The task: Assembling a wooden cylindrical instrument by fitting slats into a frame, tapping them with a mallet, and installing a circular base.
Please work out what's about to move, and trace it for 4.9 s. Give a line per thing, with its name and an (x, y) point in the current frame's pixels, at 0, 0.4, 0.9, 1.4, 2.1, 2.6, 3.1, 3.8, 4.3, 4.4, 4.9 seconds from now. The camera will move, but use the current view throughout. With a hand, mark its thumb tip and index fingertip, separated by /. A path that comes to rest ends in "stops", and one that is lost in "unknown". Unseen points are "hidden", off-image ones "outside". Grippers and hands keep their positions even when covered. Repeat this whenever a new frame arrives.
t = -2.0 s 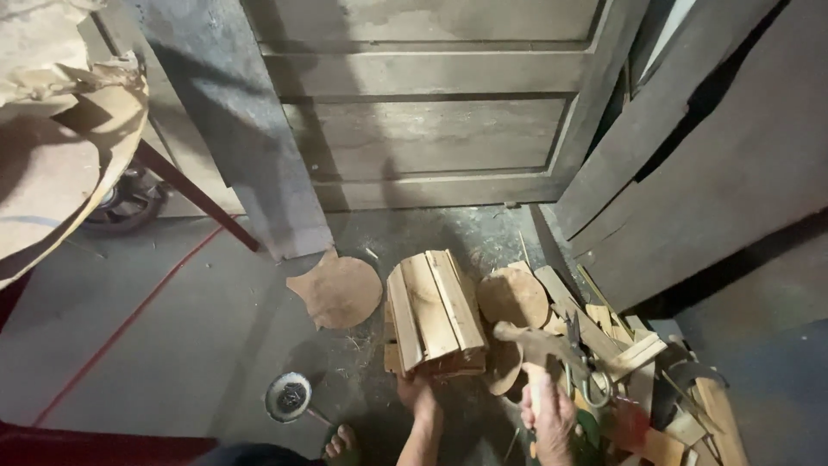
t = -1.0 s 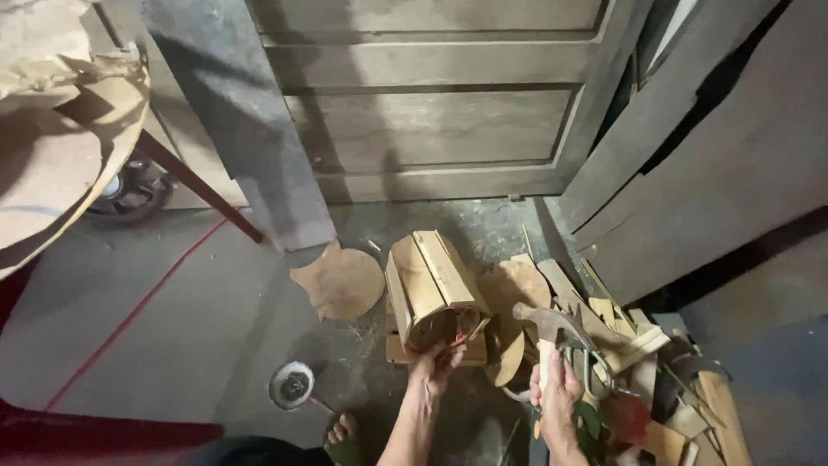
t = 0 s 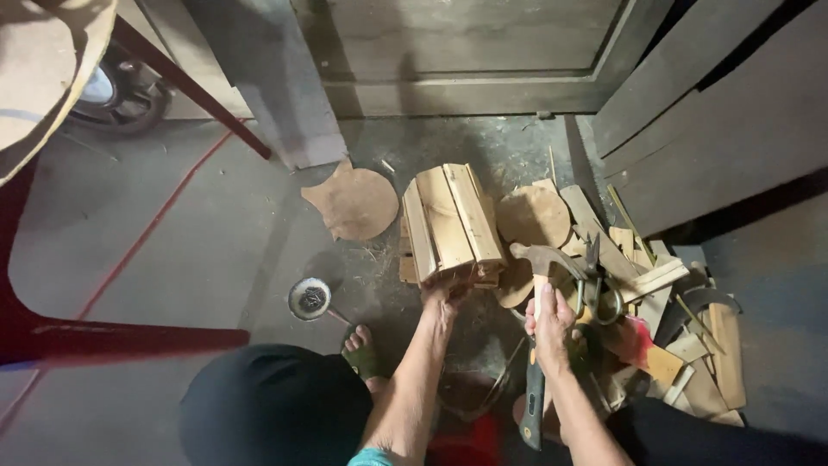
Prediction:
wooden slat cylinder: (453, 223) (451, 230) (451, 232) (449, 211) (452, 211) (449, 213) (451, 210) (450, 211) (450, 210) (451, 208) (449, 200)
claw hammer: (541, 296) (540, 295) (536, 296) (534, 296) (492, 307) (478, 305) (480, 297) (519, 306) (599, 272) (600, 280) (578, 299)
left hand: (459, 275)/(442, 267) (455, 272)/(439, 275) (453, 276)/(436, 279) (450, 267)/(435, 265) (430, 276)/(431, 276) (434, 281)/(434, 277) (435, 279)/(439, 274) (430, 280)/(427, 270) (437, 261)/(427, 264) (438, 266)/(429, 268) (444, 245)/(424, 241)
right hand: (548, 283)/(529, 306) (547, 284)/(528, 305) (542, 282)/(525, 305) (537, 287)/(521, 310) (485, 303)/(483, 294) (474, 304)/(475, 292) (473, 302)/(473, 291) (518, 300)/(514, 309) (595, 267)/(606, 262) (598, 279)/(607, 273) (548, 258)/(548, 249)

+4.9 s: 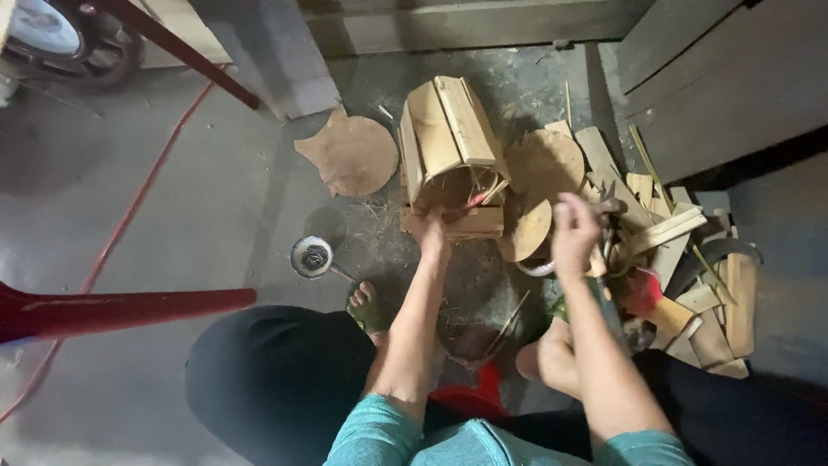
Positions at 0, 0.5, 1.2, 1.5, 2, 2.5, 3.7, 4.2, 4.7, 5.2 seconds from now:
wooden slat cylinder: (452, 146) (442, 152) (446, 162) (456, 153) (455, 135) (431, 153) (429, 175) stops
left hand: (446, 198)/(425, 193) (437, 211)/(427, 203) (476, 219)/(472, 211) (479, 220)/(475, 213) (473, 215)/(459, 200) (456, 217)/(447, 204) (425, 238)/(408, 234) (430, 231)/(411, 226) (435, 230)/(420, 222) (436, 224)/(419, 219)
right hand: (558, 208)/(559, 198) (464, 197)/(481, 196) (492, 186)/(498, 193) (500, 194)/(506, 203) (496, 201)/(542, 195) (482, 211)/(520, 197) (477, 225)/(485, 211) (482, 232)/(490, 228) (603, 245)/(613, 238) (593, 263)/(604, 260)

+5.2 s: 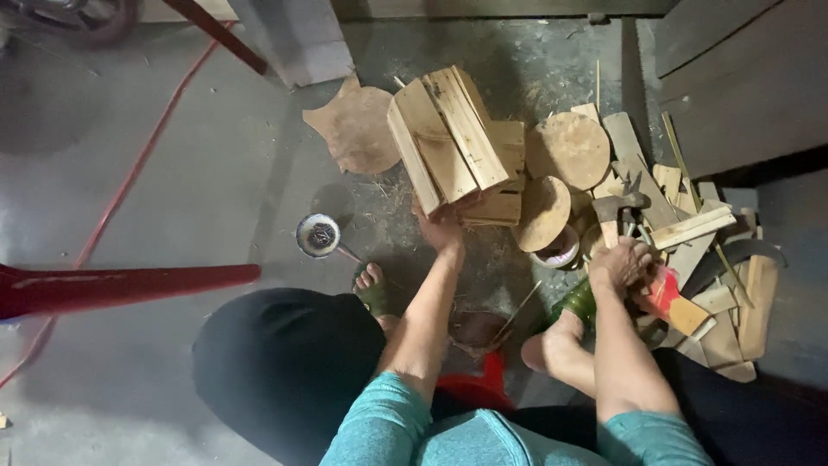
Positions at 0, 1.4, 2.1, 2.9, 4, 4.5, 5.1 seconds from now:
wooden slat cylinder: (446, 142) (445, 139) (453, 141) (476, 144) stops
claw hammer: (611, 238) (487, 235) (483, 240) (488, 244) (488, 246) (490, 253) (494, 251)
left hand: (452, 199)/(434, 193) (450, 199)/(426, 193) (440, 203)/(424, 198) (447, 208)/(438, 204) (444, 209)/(437, 209) (442, 209)/(447, 206) (446, 212)/(447, 210)
right hand: (607, 247)/(619, 244) (486, 233)/(489, 223) (482, 240)/(485, 224) (487, 248)/(491, 236) (488, 249)/(492, 242) (489, 255)/(489, 247) (490, 255)/(494, 241)

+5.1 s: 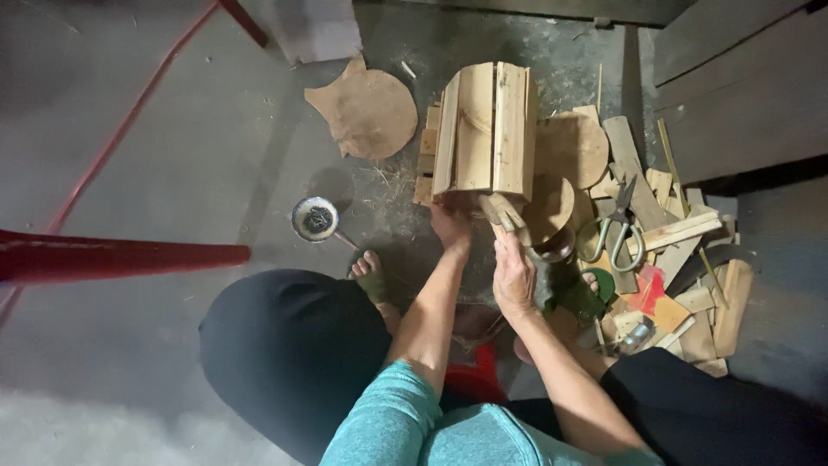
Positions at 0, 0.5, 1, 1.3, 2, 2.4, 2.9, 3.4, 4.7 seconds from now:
wooden slat cylinder: (484, 133) (484, 138) (487, 132) (486, 132) (483, 121) (489, 120) (491, 118) (491, 108) (544, 142)
claw hammer: (505, 237) (501, 241) (505, 239) (542, 257) (622, 252) (620, 247) (618, 247) (613, 252) (613, 252)
left hand: (449, 199)/(449, 198) (455, 199)/(450, 196) (456, 198)/(457, 195) (449, 191)/(454, 194) (465, 189)/(469, 187) (467, 185)/(467, 185) (473, 186)/(468, 183) (473, 170)/(479, 175) (478, 188)/(467, 143)
right hand: (496, 242)/(501, 228) (494, 242)/(496, 229) (495, 242)/(499, 228) (533, 252)/(535, 249) (613, 251)/(628, 242) (608, 253)/(625, 242) (611, 248)/(630, 239) (512, 154)/(548, 112) (659, 58)/(649, 42)

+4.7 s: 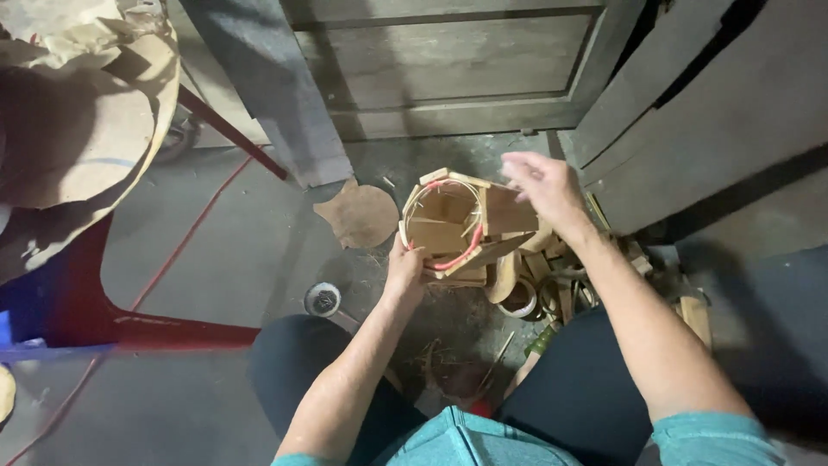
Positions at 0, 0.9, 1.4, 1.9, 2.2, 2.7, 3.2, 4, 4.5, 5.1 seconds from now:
wooden slat cylinder: (466, 223) (456, 201) (439, 210) (428, 226) (431, 227) (426, 219) (427, 219) (423, 220) (430, 212) (427, 207)
left hand: (426, 257)/(418, 229) (420, 241)/(412, 218) (414, 241)/(405, 210) (407, 251)/(396, 232) (412, 251)/(402, 239) (466, 252)/(445, 227) (468, 251)/(457, 240) (381, 225)/(380, 224) (393, 211)/(394, 207) (393, 204)/(409, 213)
right hand: (503, 170)/(502, 161) (515, 159)/(513, 162) (494, 167)/(498, 151) (466, 264)/(454, 194) (468, 259)/(455, 197) (465, 255)/(453, 193) (470, 234)/(463, 200) (461, 219)/(462, 204) (462, 218)/(472, 208) (455, 222)/(473, 196)

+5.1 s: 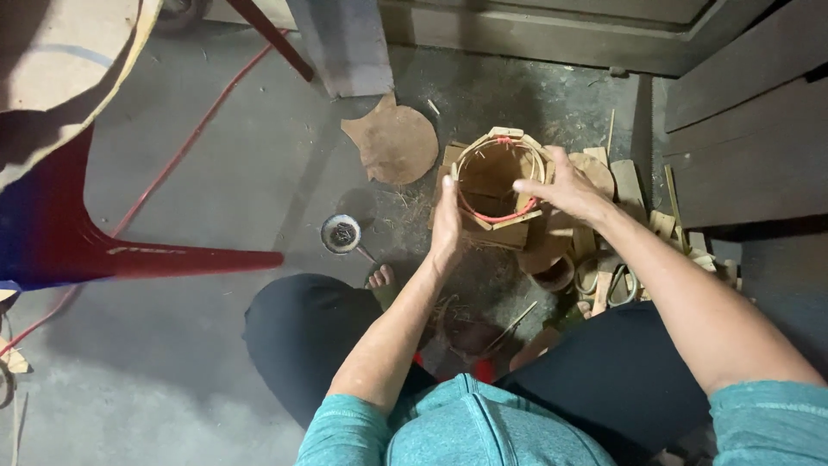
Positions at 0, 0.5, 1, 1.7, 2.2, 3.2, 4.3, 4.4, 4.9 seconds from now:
wooden slat cylinder: (499, 179) (503, 164) (523, 164) (504, 179) (504, 177) (488, 178) stops
round tan disc: (586, 177) (586, 177) (586, 177) (586, 177) (586, 177) (586, 177) (599, 175) (625, 157) (530, 154)
left hand: (454, 164)/(465, 169) (435, 156)/(450, 156) (442, 184)/(445, 187) (439, 170)/(444, 170) (463, 151)/(471, 137) (456, 105)/(439, 62) (449, 140)/(444, 100) (457, 140)/(452, 101) (484, 142)/(485, 141)
right hand: (517, 187)/(543, 156) (536, 188)/(545, 158) (596, 174)/(598, 156) (538, 198)/(561, 175) (563, 125)/(551, 130) (655, 154)/(655, 144) (639, 175)/(637, 173) (668, 164)/(667, 161) (586, 146)/(584, 148)

